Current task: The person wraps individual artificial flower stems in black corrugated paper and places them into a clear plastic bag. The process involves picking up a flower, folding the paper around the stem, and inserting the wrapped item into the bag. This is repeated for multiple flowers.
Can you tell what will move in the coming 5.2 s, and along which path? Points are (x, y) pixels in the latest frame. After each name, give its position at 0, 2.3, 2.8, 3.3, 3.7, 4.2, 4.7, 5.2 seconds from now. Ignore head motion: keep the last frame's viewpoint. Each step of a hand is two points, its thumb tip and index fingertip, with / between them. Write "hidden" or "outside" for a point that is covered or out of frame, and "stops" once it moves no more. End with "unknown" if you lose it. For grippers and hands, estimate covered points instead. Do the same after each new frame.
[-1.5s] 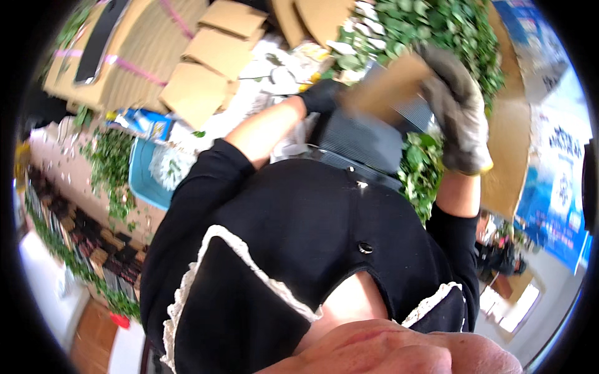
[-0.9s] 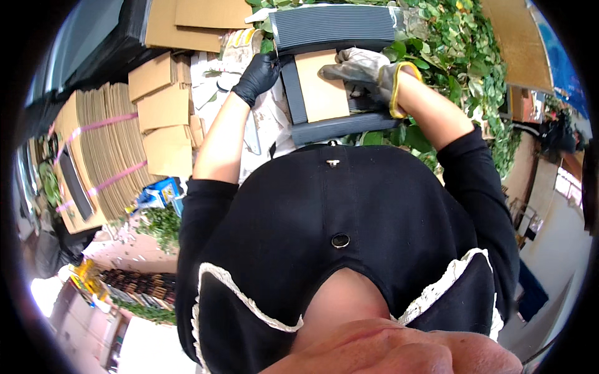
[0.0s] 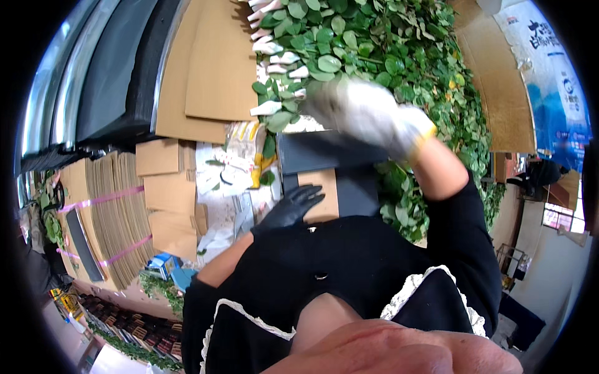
bunch of pink roses: hidden (510, 78) (404, 27) (346, 22) (363, 30) (369, 30) (551, 109) (331, 162)
left hand: (307, 217)/(320, 195) (297, 58)/(297, 54) (300, 56)/(303, 46) (299, 56)/(298, 44) (315, 48)/(320, 27) (344, 26)/(349, 10) (285, 74)/(285, 65) (237, 221)/(224, 173)

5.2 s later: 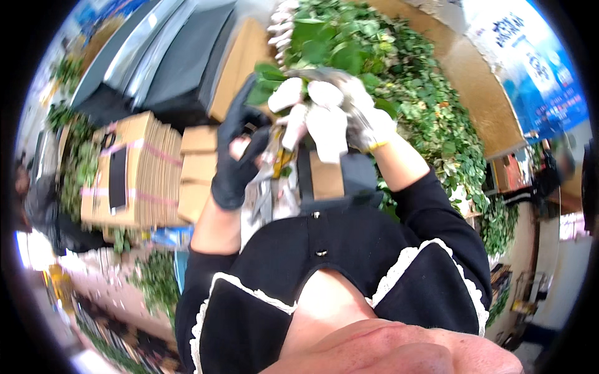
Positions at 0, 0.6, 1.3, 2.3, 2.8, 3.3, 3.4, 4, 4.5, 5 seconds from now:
black corrugated wrapper with clear film: (348, 176) (348, 176) (348, 176) (348, 176) (348, 176) (335, 201) (337, 202) (330, 169) stops
bunch of pink roses: (316, 93) (268, 136) (242, 147) (233, 144) (496, 74) (346, 156) (350, 163) (342, 163) (342, 165) (342, 171)
left hand: (266, 117)/(265, 90) (262, 189)/(255, 160) (226, 208)/(227, 185) (246, 198)/(250, 162) (285, 202)/(283, 194) (318, 196)/(327, 177) (320, 192)/(325, 177) (329, 191)/(330, 168) (323, 199)/(331, 177) (321, 200)/(329, 181)
right hand: (312, 102)/(302, 70) (268, 137)/(255, 121) (251, 141)/(243, 128) (248, 139)/(236, 129) (459, 74)/(465, 49) (364, 176)/(360, 142) (371, 178)/(364, 152) (343, 192)/(341, 188) (345, 179)/(348, 174) (351, 172)/(348, 167)

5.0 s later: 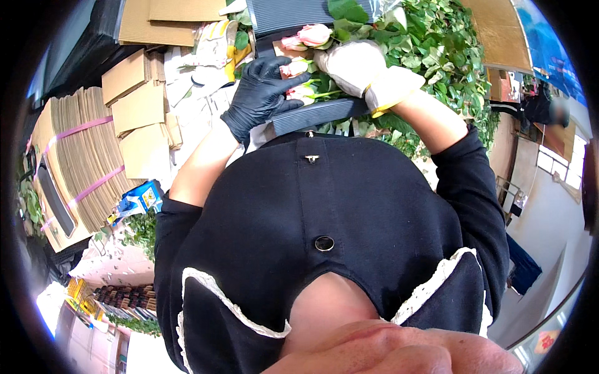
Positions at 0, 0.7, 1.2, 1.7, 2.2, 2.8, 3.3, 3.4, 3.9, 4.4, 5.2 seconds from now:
bunch of pink roses: (323, 64) (326, 66) (325, 67) (319, 74) (316, 75) (313, 77) stops
left hand: (297, 103)/(305, 78) (302, 90)/(302, 60) (299, 93)/(303, 66) (299, 88)/(302, 62) (301, 81)/(300, 66) (298, 81)/(295, 60) (296, 79)/(293, 54) (300, 79)/(298, 53) (301, 81)/(298, 52) (297, 80)/(292, 52) (294, 95)/(294, 65)
right hand: (336, 64)/(330, 57) (348, 31)/(347, 17) (338, 42)/(339, 33) (310, 56)/(304, 48) (302, 51)/(309, 44) (308, 49)/(311, 42) (317, 60)/(320, 56) (318, 67)/(326, 65) (312, 64)/(319, 60) (319, 65)/(324, 61) (325, 89)/(323, 84)

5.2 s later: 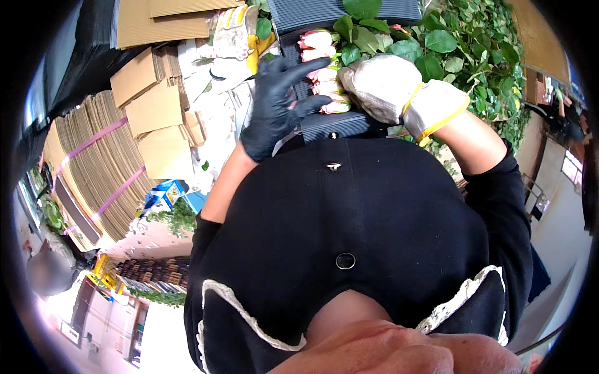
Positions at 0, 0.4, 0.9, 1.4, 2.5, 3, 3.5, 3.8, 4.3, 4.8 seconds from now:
small brown cardboard piece: hidden hidden hidden hidden (334, 66) (333, 69) (327, 89) hidden hidden hidden
black corrugated wrapper with clear film: (350, 103) (350, 103) (350, 103) (350, 103) (350, 103) (350, 103) (375, 77) (382, 73) (351, 66) (359, 69)
bunch of pink roses: (342, 70) (344, 63) (350, 68) (377, 74) (428, 69) stops
left hand: (324, 96)/(324, 63) (333, 94)/(332, 59) (337, 92)/(332, 62) (321, 59)/(328, 57) (316, 75)/(309, 55) (328, 102)/(339, 57) (321, 84)/(345, 42) (321, 89)/(339, 71) (332, 102)/(321, 56) (337, 80)/(348, 57)
right hand: (359, 89)/(357, 83) (351, 102)/(358, 98) (339, 44)/(335, 35) (187, 112)/(168, 119) (345, 58)/(356, 66) (347, 58)/(351, 42) (352, 95)/(349, 82) (351, 146)/(342, 125) (328, 69)/(334, 53) (465, 75)/(463, 53)

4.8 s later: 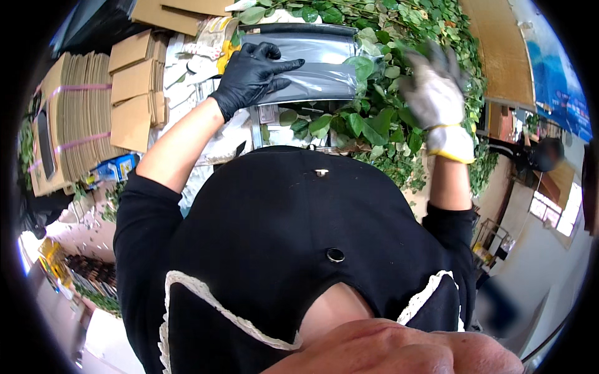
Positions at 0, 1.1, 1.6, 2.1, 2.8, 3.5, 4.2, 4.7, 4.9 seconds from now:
black corrugated wrapper with clear film: (301, 65) (300, 74) (306, 55) (289, 68) (288, 67) (281, 71) stops
silver stapler: (206, 111) (206, 111) (209, 110) (212, 108) (235, 105) (224, 128) (245, 118) (232, 104) (231, 56)
left hand: (287, 83)/(300, 64) (281, 106)/(300, 84) (289, 80)/(289, 66) (210, 111)/(198, 104) (225, 133)/(237, 89) (211, 139)/(205, 113) (231, 129)/(229, 100) (213, 100)/(220, 72) (217, 62)/(217, 40)
right hand: (406, 82)/(405, 62) outside (285, 82)/(279, 43) (276, 61)/(280, 48) (279, 66)/(285, 55) (284, 59)/(288, 47) (290, 58)/(292, 48) (289, 64)/(292, 54) (286, 68)/(288, 54)

